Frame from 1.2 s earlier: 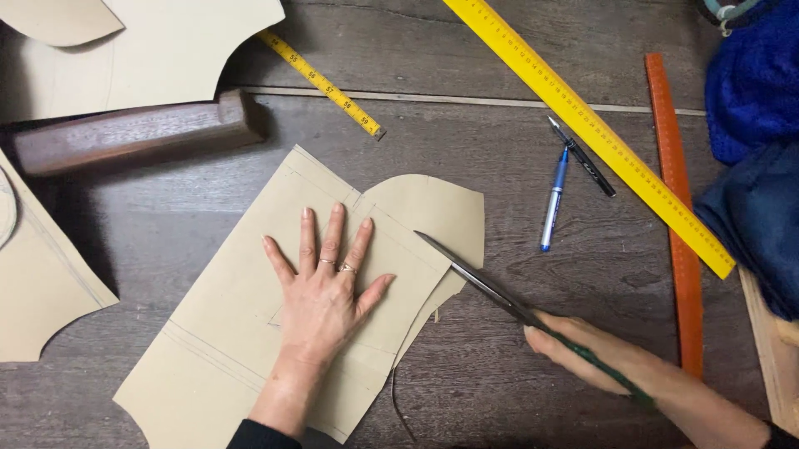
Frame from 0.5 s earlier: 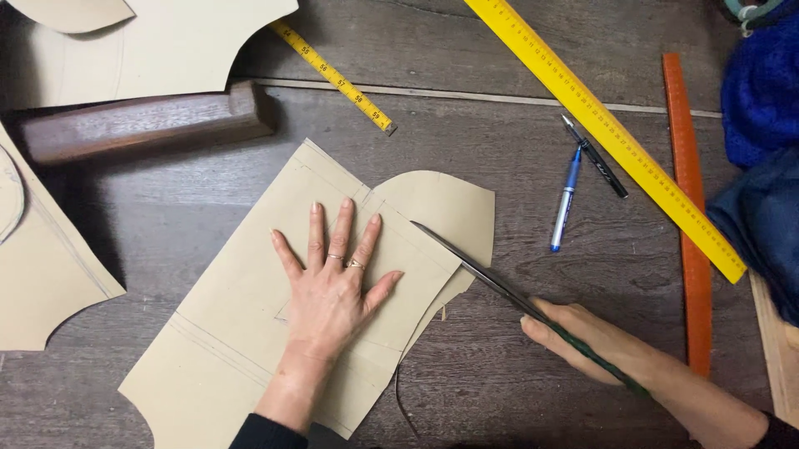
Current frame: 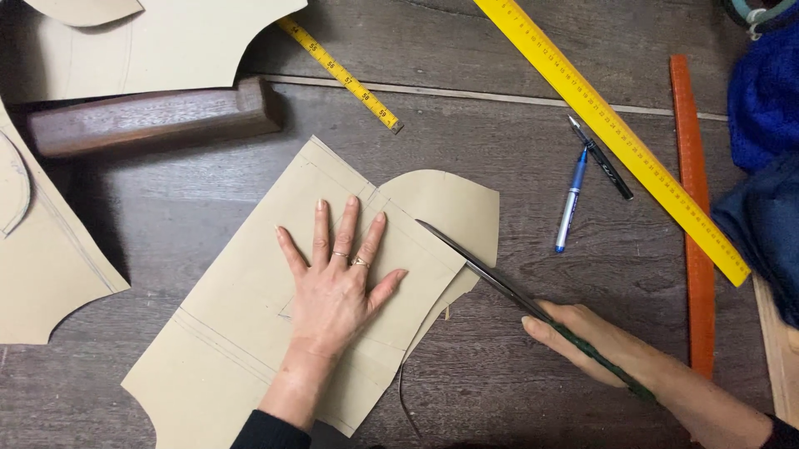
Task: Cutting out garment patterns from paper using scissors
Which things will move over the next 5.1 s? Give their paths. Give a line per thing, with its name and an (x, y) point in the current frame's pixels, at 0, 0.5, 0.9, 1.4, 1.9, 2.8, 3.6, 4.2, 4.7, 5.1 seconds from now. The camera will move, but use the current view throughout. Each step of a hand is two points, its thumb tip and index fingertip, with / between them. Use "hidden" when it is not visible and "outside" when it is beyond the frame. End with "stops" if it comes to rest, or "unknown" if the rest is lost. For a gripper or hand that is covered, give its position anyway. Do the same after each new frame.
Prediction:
large green-handled scissors: (532, 308) (534, 309) (510, 293) (503, 292) (506, 290) (481, 276) (467, 262) (456, 254) (443, 245) (429, 238)
left hand: (404, 275)/(382, 217) (404, 276)/(382, 216) (406, 278)/(365, 211) (405, 276)/(364, 211) (404, 275)/(352, 209) (400, 273)/(346, 210) (352, 235)/(313, 176) (342, 231)/(313, 175) stops
right hand: (524, 323)/(544, 340) (528, 325)/(546, 342) (505, 309)/(498, 320) (493, 302)/(489, 319) (504, 306)/(518, 325) (465, 282)/(446, 278) (455, 273)/(459, 296) (441, 264)/(437, 282) (432, 258)/(428, 276) (412, 249)/(396, 255)

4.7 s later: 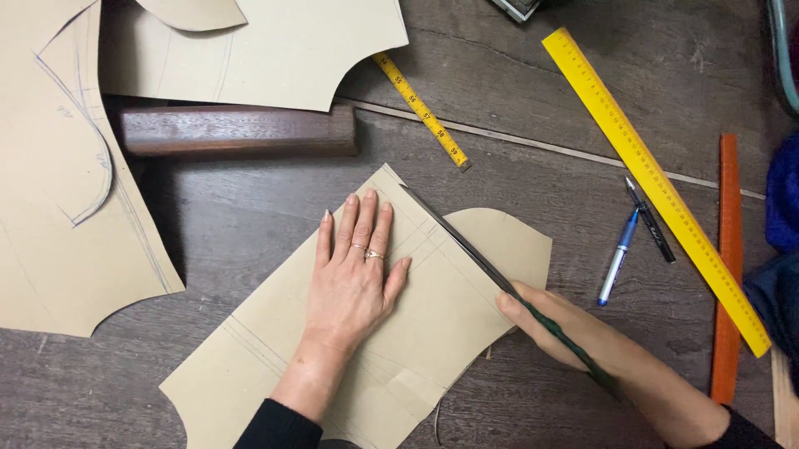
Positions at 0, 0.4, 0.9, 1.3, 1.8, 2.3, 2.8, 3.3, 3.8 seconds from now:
large green-handled scissors: (508, 289) (498, 282) (497, 281) (485, 271) (487, 274) (564, 295) (657, 333) (650, 341) (640, 347)
large beige paper pattern piece: (342, 319) (342, 319) (341, 318) (341, 318) (341, 319) (348, 325) (351, 310) (261, 302) (270, 299)
curved beige paper offcut: (513, 251) (513, 251) (513, 251) (513, 251) (513, 251) (513, 251) (513, 251) (513, 251) (534, 255)
left hand: (408, 262)/(389, 204) (408, 261)/(385, 204) (409, 260)/(386, 203) (409, 262)/(385, 203) (410, 262)/(386, 203) (373, 266)/(323, 219) (280, 328)/(259, 322) (414, 346)/(412, 334) (480, 334)/(467, 324)
right hand: (499, 302)/(487, 317) (484, 292)/(458, 292) (485, 292)/(464, 298) (468, 281)/(446, 280) (472, 273)/(489, 308) (539, 307)/(563, 301) (625, 369)/(671, 359) (626, 376)/(669, 356) (620, 384)/(658, 361)

